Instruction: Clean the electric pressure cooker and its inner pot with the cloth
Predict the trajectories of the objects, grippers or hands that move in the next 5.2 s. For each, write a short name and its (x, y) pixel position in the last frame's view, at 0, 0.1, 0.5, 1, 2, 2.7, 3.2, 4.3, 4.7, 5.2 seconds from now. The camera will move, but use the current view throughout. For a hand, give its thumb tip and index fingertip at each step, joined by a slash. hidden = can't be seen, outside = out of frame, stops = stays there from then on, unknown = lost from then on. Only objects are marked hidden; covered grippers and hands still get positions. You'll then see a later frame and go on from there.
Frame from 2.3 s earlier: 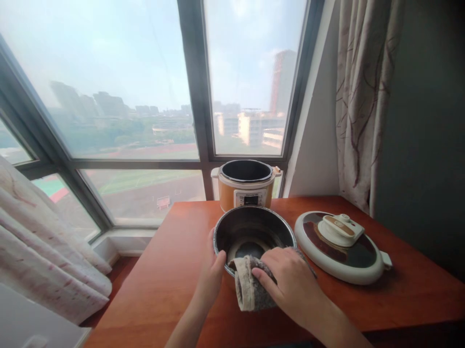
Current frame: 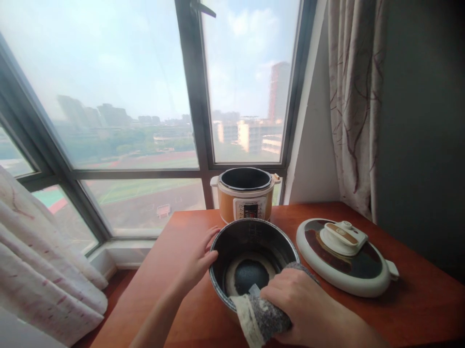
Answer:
gray and cream cloth: (266, 309) (264, 310) (259, 295) (250, 299) (261, 300) (273, 290) (260, 294) (267, 304) (269, 309) (269, 307)
black-lined inner pot: (254, 267) (253, 266) (248, 263) (247, 262) (248, 263) (247, 266) (245, 262) (249, 269) (252, 269) (248, 271)
left hand: (215, 252)/(223, 231) (216, 257)/(222, 241) (226, 285)/(236, 272) (215, 289)/(226, 281) (229, 302)/(239, 302) (213, 280)/(222, 293) (224, 294)/(232, 303) (209, 273)/(218, 284) (226, 305)/(236, 309) (210, 282)/(216, 298)
right hand: (271, 334)/(271, 313) (269, 329)/(269, 312) (245, 318)/(242, 304) (248, 322)/(251, 302) (259, 324)/(260, 298) (274, 311)/(272, 291) (259, 313)/(262, 295) (266, 319)/(269, 305) (252, 299)/(252, 312) (280, 318)/(275, 313)

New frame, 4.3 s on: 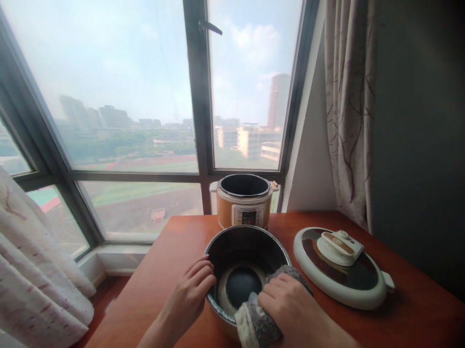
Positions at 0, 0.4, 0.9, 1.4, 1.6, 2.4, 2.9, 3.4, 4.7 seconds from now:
gray and cream cloth: (264, 315) (267, 320) (267, 318) (267, 312) (271, 314) (271, 302) (269, 321) (276, 302) (271, 299)
left hand: (207, 281)/(216, 292) (223, 315)/(233, 319) (208, 290)/(213, 308) (219, 304)/(229, 312) (233, 314)/(241, 327) (211, 282)/(216, 293) (231, 317)/(241, 322) (214, 282)/(220, 295) (216, 276)/(220, 291)
right hand: (263, 331)/(267, 316) (250, 309)/(250, 323) (278, 330)/(273, 324) (270, 330)/(270, 315) (258, 319)/(262, 320) (274, 313)/(270, 301) (261, 322)/(261, 326) (282, 315)/(279, 307) (272, 316)/(271, 299)

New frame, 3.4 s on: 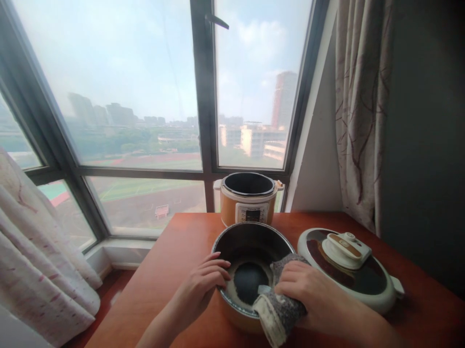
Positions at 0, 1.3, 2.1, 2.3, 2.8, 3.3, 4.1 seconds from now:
gray and cream cloth: (280, 304) (276, 299) (265, 321) (280, 314) (276, 319) (269, 325) (275, 321)
left hand: (218, 280)/(224, 293) (220, 274)/(224, 289) (216, 293)/(225, 308) (216, 285)/(219, 307) (227, 314)/(242, 317) (233, 313)/(239, 329) (235, 314)/(245, 328)
right hand: (287, 316)/(284, 308) (276, 317)/(276, 300) (269, 347)/(273, 322) (285, 332)/(282, 317) (275, 324)/(279, 321) (268, 325)/(268, 329) (271, 315)/(277, 324)

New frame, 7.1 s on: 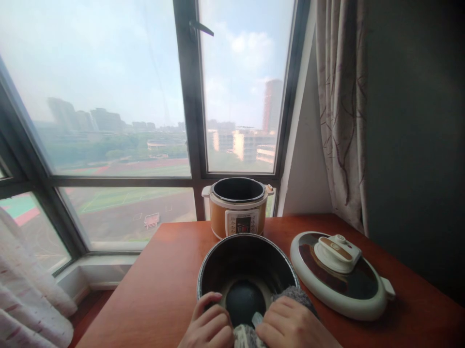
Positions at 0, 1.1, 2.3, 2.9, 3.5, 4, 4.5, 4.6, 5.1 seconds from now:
gray and cream cloth: (270, 325) (266, 330) (292, 301) (272, 306) (271, 295) (257, 324) (261, 294) (260, 294) (264, 294)
black-lined inner pot: (248, 286) (251, 286) (242, 286) (244, 292) (245, 294) (244, 297) (240, 298) stops
left hand: (226, 332)/outside (218, 327)/(227, 345) outside/(284, 315) (285, 334)/(287, 307) (282, 309)/(289, 289) (234, 337)/(259, 343) (278, 287)/(280, 276) (277, 284)/(278, 273) (271, 305)/(282, 292)
right hand: (256, 332)/(267, 342) (262, 327)/(249, 331) (304, 285)/(290, 278) (294, 272)/(287, 259) (294, 272)/(286, 259) (282, 252)/(276, 246) (275, 245)/(268, 241) (278, 246)/(270, 239) (285, 289)/(290, 267)

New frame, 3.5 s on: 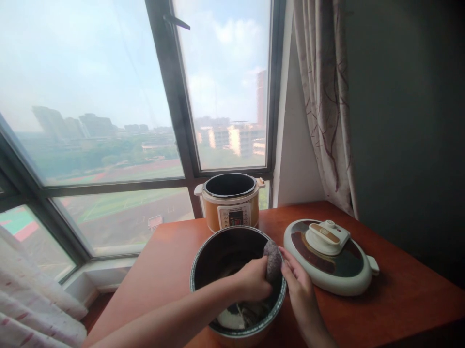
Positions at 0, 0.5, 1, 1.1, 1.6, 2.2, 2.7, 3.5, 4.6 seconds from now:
gray and cream cloth: (263, 282) (248, 308) (252, 282) (251, 282) (255, 282) (250, 303) (260, 277) (250, 293) (265, 284)
left hand: (272, 293)/(280, 275) (227, 322)/(250, 325) (267, 274)/(270, 264) (266, 272)/(268, 262) (261, 291)/(273, 278) (227, 310)/(247, 314) (269, 284)/(271, 279) (231, 304)/(242, 305) (254, 307)/(262, 298)
right hand: (282, 259)/(276, 248) (271, 242)/(267, 237) (265, 236)/(260, 233) (266, 236)/(261, 231) (274, 276)/(280, 255) (278, 249)/(278, 237) (278, 247)/(273, 241) (266, 231)/(264, 232) (277, 267)/(276, 250)

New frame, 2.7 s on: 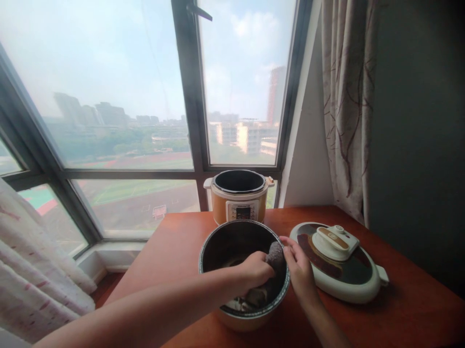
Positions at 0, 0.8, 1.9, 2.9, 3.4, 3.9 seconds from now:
gray and cream cloth: (265, 273) (254, 286) (270, 280) (256, 284) (257, 293) (252, 297)
left hand: (274, 280)/(276, 275) (236, 295)/(246, 297) (259, 300)/(266, 293) (273, 272)/(274, 267) (241, 305)/(259, 304) (234, 304)/(254, 304)
right hand: (285, 246)/(279, 239) (273, 228)/(271, 230) (283, 264)/(282, 249) (279, 259)/(277, 247) (271, 236)/(273, 223) (287, 251)/(287, 243)

